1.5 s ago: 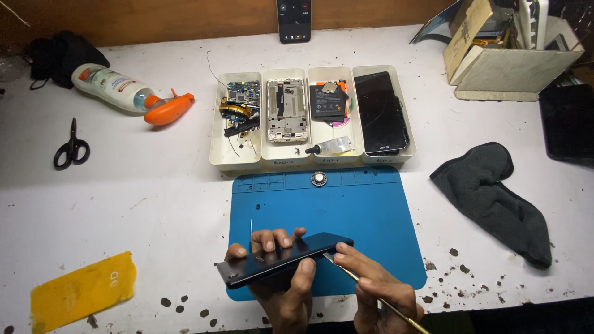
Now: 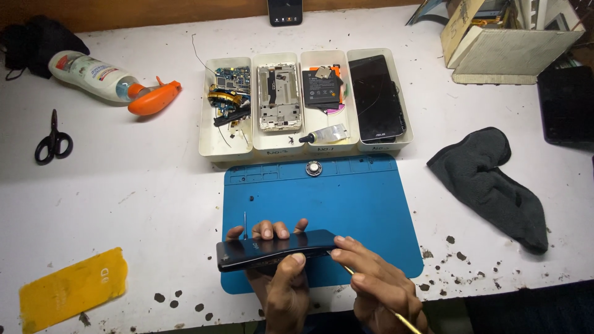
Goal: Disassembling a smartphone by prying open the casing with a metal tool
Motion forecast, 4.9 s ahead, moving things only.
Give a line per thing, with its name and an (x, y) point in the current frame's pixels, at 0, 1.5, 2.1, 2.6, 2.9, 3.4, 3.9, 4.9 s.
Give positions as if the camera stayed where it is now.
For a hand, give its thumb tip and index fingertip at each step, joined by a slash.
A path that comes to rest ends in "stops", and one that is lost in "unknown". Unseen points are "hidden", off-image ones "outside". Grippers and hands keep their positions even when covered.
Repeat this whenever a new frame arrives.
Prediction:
metal pry tool: (390, 309) (390, 301) (379, 303) (433, 280) (420, 306) (437, 273) (417, 235) (360, 293)
left hand: (299, 256)/(244, 226) (286, 249)/(245, 219) (292, 251)/(243, 226) (291, 258)/(243, 218) (303, 253)/(236, 212) (303, 246)/(245, 208) (296, 253)/(250, 208) (287, 254)/(234, 216)
right hand: (360, 290)/(356, 274) (370, 296)/(363, 279) (358, 290)/(352, 270) (374, 266)/(367, 255) (369, 271)/(360, 262) (378, 258)/(373, 251) (364, 246)/(358, 242) (358, 309)/(357, 293)

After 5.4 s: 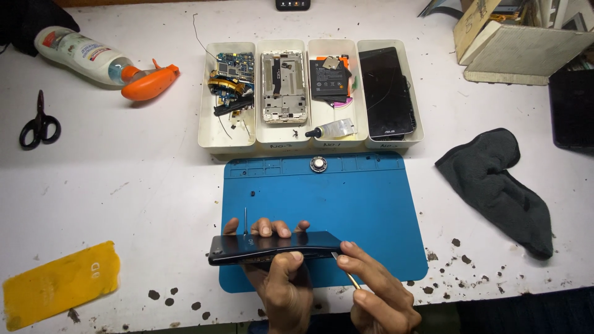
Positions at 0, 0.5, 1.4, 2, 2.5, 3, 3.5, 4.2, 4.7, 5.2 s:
dark blue Vivo smartphone: (275, 248) (272, 241) (287, 244) (279, 249) (277, 251) (265, 244) (278, 239) (281, 241) (272, 242) (276, 251)
metal pry tool: (364, 297) (408, 311) (446, 254) (381, 302) (443, 264) (434, 276) (416, 303) (435, 253) (390, 305) (380, 305)
left hand: (296, 255)/(237, 220) (299, 248)/(236, 208) (322, 255)/(243, 202) (316, 253)/(236, 213) (314, 252)/(234, 212) (301, 245)/(223, 210) (313, 245)/(236, 200) (313, 247)/(243, 198) (304, 251)/(231, 206) (310, 255)/(232, 216)
right hand: (362, 305)/(359, 288) (371, 279)/(366, 266) (383, 257)/(377, 252) (375, 307)/(371, 296) (383, 257)/(374, 250) (405, 259)/(368, 257) (383, 282)/(374, 270) (383, 254)/(375, 251) (383, 306)/(380, 295) (369, 294)/(372, 293)

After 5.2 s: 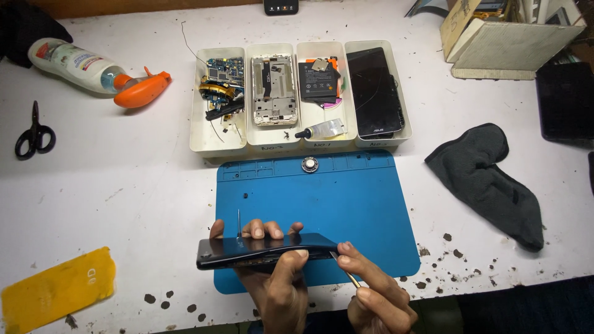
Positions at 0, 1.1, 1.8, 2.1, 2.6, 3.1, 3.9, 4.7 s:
dark blue Vivo smartphone: (267, 250) (257, 235) (297, 230) (303, 225) (288, 231) (314, 203) (313, 203) (295, 216)
metal pry tool: (369, 301) (400, 218) (347, 203) stops
left hand: (301, 254)/(224, 218) (274, 241)/(237, 198) (319, 248)/(264, 189) (301, 236)/(264, 179) (293, 210)/(282, 173) (253, 192)/(301, 167) (267, 199)/(273, 185) (296, 220)/(273, 154)
right hand: (360, 290)/(361, 289) (396, 229)/(391, 223) (330, 259)/(328, 230) (328, 265)/(332, 230) (315, 280)/(314, 216) (347, 206)/(345, 188) (329, 223)/(334, 205) (309, 282)/(302, 208)

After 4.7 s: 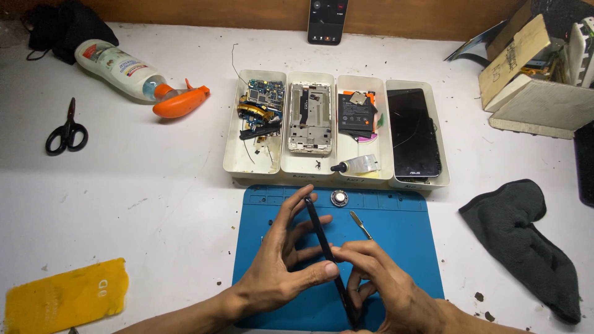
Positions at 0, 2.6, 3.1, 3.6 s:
left hand: (335, 267)/(313, 190) (325, 256)/(314, 183) stops

